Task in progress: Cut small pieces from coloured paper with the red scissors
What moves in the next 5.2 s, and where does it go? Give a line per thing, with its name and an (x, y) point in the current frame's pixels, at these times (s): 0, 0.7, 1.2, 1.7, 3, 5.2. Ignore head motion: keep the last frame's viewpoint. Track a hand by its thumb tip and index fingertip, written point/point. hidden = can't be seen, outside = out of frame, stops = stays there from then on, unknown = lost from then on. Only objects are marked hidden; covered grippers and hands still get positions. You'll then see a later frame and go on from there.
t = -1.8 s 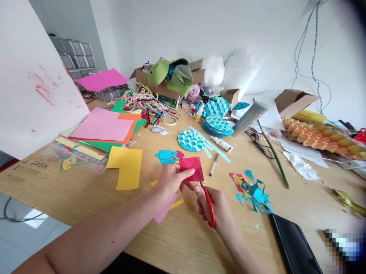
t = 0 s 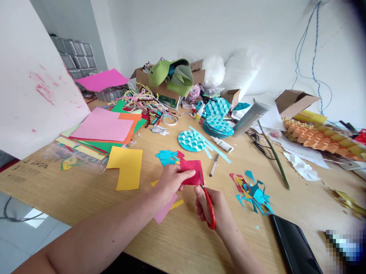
red paper rectangle: (192, 172) (193, 173) (192, 173) (193, 176) (193, 177) (194, 181)
left hand: (196, 171)/(191, 179) (197, 173)/(192, 181) (196, 169)/(195, 174) (198, 172)/(196, 178) (199, 175)/(195, 181) (202, 179)/(200, 182)

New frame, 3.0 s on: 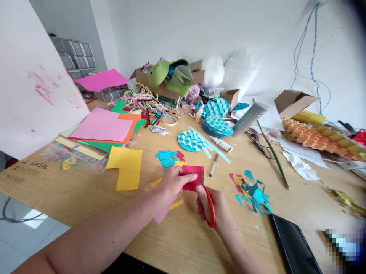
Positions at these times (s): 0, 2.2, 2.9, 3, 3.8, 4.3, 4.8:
red paper rectangle: (193, 177) (194, 181) (188, 168) stops
left hand: (199, 175)/(195, 181) (202, 179)/(199, 182) (192, 167)/(190, 169) (191, 167)/(189, 169) (192, 166)/(193, 166) stops

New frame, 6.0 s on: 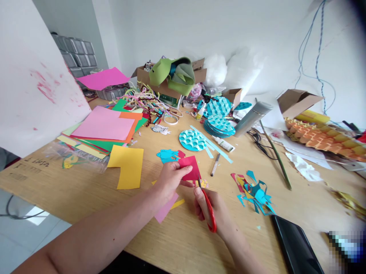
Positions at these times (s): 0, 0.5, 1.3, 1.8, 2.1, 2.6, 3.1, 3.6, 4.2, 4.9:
left hand: (194, 167)/(196, 167) (194, 167)/(196, 168) (195, 168)/(196, 169) (195, 167)/(196, 168) (196, 166)/(196, 168) (197, 169)/(194, 165) (198, 172)/(196, 168) stops

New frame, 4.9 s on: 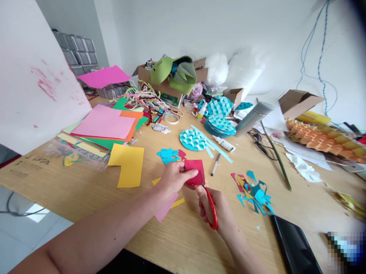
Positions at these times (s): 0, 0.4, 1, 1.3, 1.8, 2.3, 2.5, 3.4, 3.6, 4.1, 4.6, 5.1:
red paper rectangle: (194, 172) (194, 174) (194, 174) (194, 175) (195, 176) (195, 177) (194, 177) (194, 179) (194, 180) (194, 180) (187, 174) (182, 163)
left hand: (200, 172)/(199, 169) (198, 172)/(199, 174) (198, 173)/(199, 176) (198, 173)/(199, 177) (198, 174)/(200, 178) (200, 175)/(200, 179) (199, 171)/(199, 176) (198, 176)/(199, 180) (197, 175)/(198, 179) (197, 177)/(198, 180) (191, 168)/(191, 170) (184, 156)/(184, 157)
right hand: (194, 184)/(200, 206) (193, 185)/(198, 207) (194, 185)/(198, 206) (194, 185)/(198, 207) (193, 185)/(198, 206) (193, 185)/(198, 204) (193, 184)/(199, 205) (194, 185)/(199, 209) (193, 185)/(199, 206) (196, 184)/(199, 208) (206, 181)/(203, 205) (207, 182)/(194, 214)

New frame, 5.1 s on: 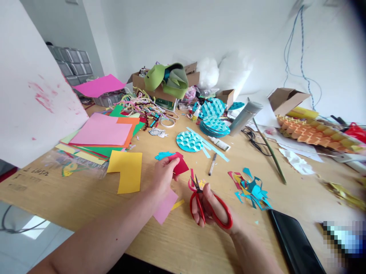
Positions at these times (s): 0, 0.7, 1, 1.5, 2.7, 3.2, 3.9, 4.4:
red scissors: (206, 202) (215, 198) (215, 191) (220, 207) (217, 189) (221, 188) (211, 197) (209, 200)
red paper rectangle: (180, 165) (177, 169) (188, 169) (198, 218) (191, 231) stops
narrow red paper strip: (192, 175) (192, 175) (192, 175) (192, 175) (199, 178) (208, 181) (195, 169) (193, 168)
narrow red paper strip: hidden (178, 192) (178, 192) (178, 192) (196, 177) (206, 179) (194, 166) (194, 169)
left hand: (181, 158)/(181, 159) (180, 162)/(184, 159) (189, 162)/(189, 162) (190, 166)/(189, 164) (191, 172)/(185, 169) (200, 171)/(196, 172) (196, 170)/(192, 172) (198, 173)/(194, 176)
right hand: (204, 181)/(194, 214) (222, 174)/(206, 211) (198, 185)/(200, 190) (206, 213)/(214, 217) (200, 186)/(204, 187) (205, 184)/(209, 184) (204, 181)/(198, 204) (196, 188)/(199, 209)

